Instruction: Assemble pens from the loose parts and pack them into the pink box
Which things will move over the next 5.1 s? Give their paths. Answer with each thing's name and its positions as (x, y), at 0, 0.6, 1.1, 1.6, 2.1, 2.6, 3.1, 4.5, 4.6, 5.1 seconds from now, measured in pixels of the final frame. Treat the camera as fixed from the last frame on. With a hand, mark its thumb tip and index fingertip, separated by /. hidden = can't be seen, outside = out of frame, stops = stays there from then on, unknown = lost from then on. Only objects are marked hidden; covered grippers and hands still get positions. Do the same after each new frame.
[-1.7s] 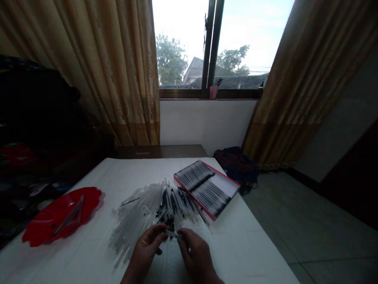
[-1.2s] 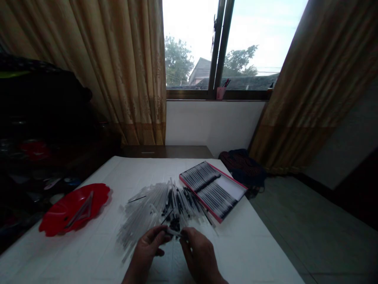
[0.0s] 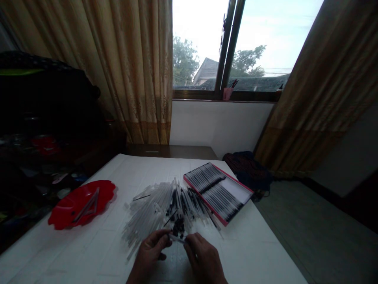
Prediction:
translucent pen with black ink: (178, 239) (179, 242) (179, 243) (180, 240) (180, 240) (184, 236) (209, 238) (177, 241) (176, 243) (172, 242)
clear pen cap: hidden hidden hidden hidden hidden hidden hidden (156, 230) (157, 231) (162, 235)
left hand: (168, 235)/(169, 233) (168, 236)/(168, 234) (167, 235)/(167, 234) (165, 234)/(167, 236) (167, 236)/(166, 240) (170, 241)/(171, 237) (124, 207)/(130, 204) (158, 231)/(157, 226) (157, 227)/(157, 225) (163, 235)/(163, 231)
right hand: (187, 243)/(185, 246) (187, 246)/(185, 239) (187, 248)/(187, 243) (189, 244)/(186, 247) (189, 245)/(188, 241) (201, 227)/(197, 226) (210, 223)/(203, 222) (180, 247)/(173, 242) (179, 249)/(172, 245) (178, 248)/(170, 246)

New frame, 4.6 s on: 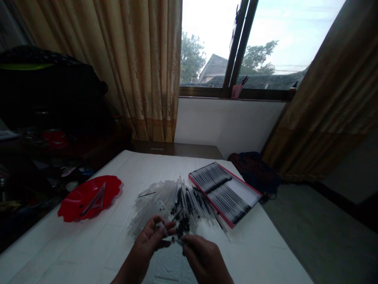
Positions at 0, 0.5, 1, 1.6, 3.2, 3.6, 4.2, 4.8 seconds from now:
translucent pen with black ink: (183, 243) (179, 242) (182, 259) (190, 261) (238, 191) (235, 194) hidden hidden
left hand: (164, 226)/(163, 223) (170, 234)/(169, 229) (177, 260)/(182, 260) (185, 261)/(188, 268) unknown
right hand: (185, 249)/(179, 245) (184, 249)/(176, 245) (189, 263)/(183, 258) (197, 265)/(197, 269) (235, 188)/(233, 190) (231, 197)/(227, 193) (216, 231)/(209, 224) (216, 229)/(209, 224)

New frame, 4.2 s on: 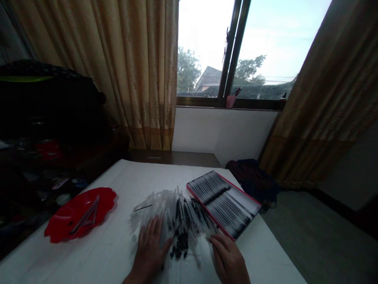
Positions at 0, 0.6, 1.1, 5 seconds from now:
left hand: (167, 240)/(161, 220) (152, 209)/(151, 202) (140, 229)/(142, 221) unknown
right hand: (216, 248)/(208, 240) (215, 246)/(208, 239) (205, 256)/(205, 257) (194, 238)/(189, 236)

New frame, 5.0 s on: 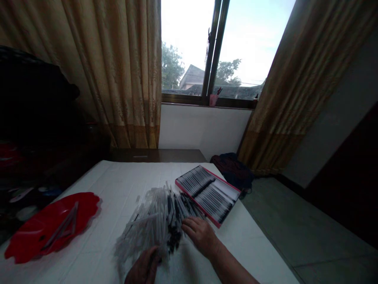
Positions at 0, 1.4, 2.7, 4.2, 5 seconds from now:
translucent pen barrel: hidden (166, 249) (173, 254) (176, 258) (177, 260)
right hand: (185, 229)/(181, 228) (184, 249)/(176, 245) (185, 246)/(183, 245) (186, 253)/(189, 262) (185, 250)/(190, 265)

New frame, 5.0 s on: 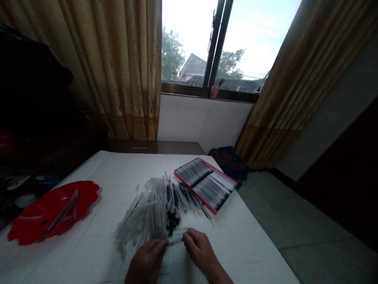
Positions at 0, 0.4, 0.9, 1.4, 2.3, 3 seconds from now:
translucent pen barrel: (175, 242) (176, 241) (174, 246) (188, 235) (186, 237) (184, 240)
left hand: (163, 253)/(168, 242) (164, 252)/(169, 243) (165, 253)/(169, 243) (128, 247)/(131, 240) (130, 237)/(134, 231) (167, 241)/(170, 238)
right hand: (184, 234)/(187, 247) (185, 236)/(186, 242) (180, 243)/(177, 235) (199, 238)/(197, 236) (198, 240)/(194, 238) (200, 242)/(193, 242)

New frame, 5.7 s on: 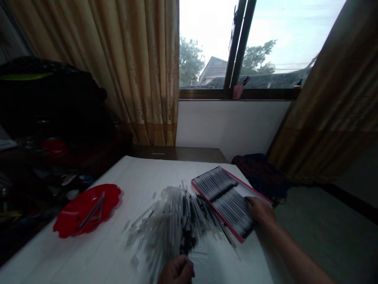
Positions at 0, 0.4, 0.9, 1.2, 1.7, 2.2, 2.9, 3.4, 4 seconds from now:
translucent pen barrel: hidden hidden hidden (148, 215) (160, 242) (165, 242) (177, 237) (178, 252) (184, 247)
black ink refill: hidden hidden hidden hidden hidden (193, 211) (195, 247) (189, 251) (188, 249)
left hand: (192, 261)/(191, 277) (189, 264)/(189, 278) (145, 223)/(150, 215) (147, 223)/(151, 221) (162, 239)/(162, 233) (167, 240)/(163, 238) (186, 240)/(185, 239) (188, 251)/(186, 251) (197, 251)/(192, 248)
right hand: (249, 201)/(245, 197) (240, 222)/(233, 213) (227, 251)/(217, 243) (227, 251)/(217, 244) (202, 227)/(198, 225) (193, 211)/(190, 214) (206, 251)/(201, 256) (213, 237)/(200, 230) (215, 260)/(212, 263)

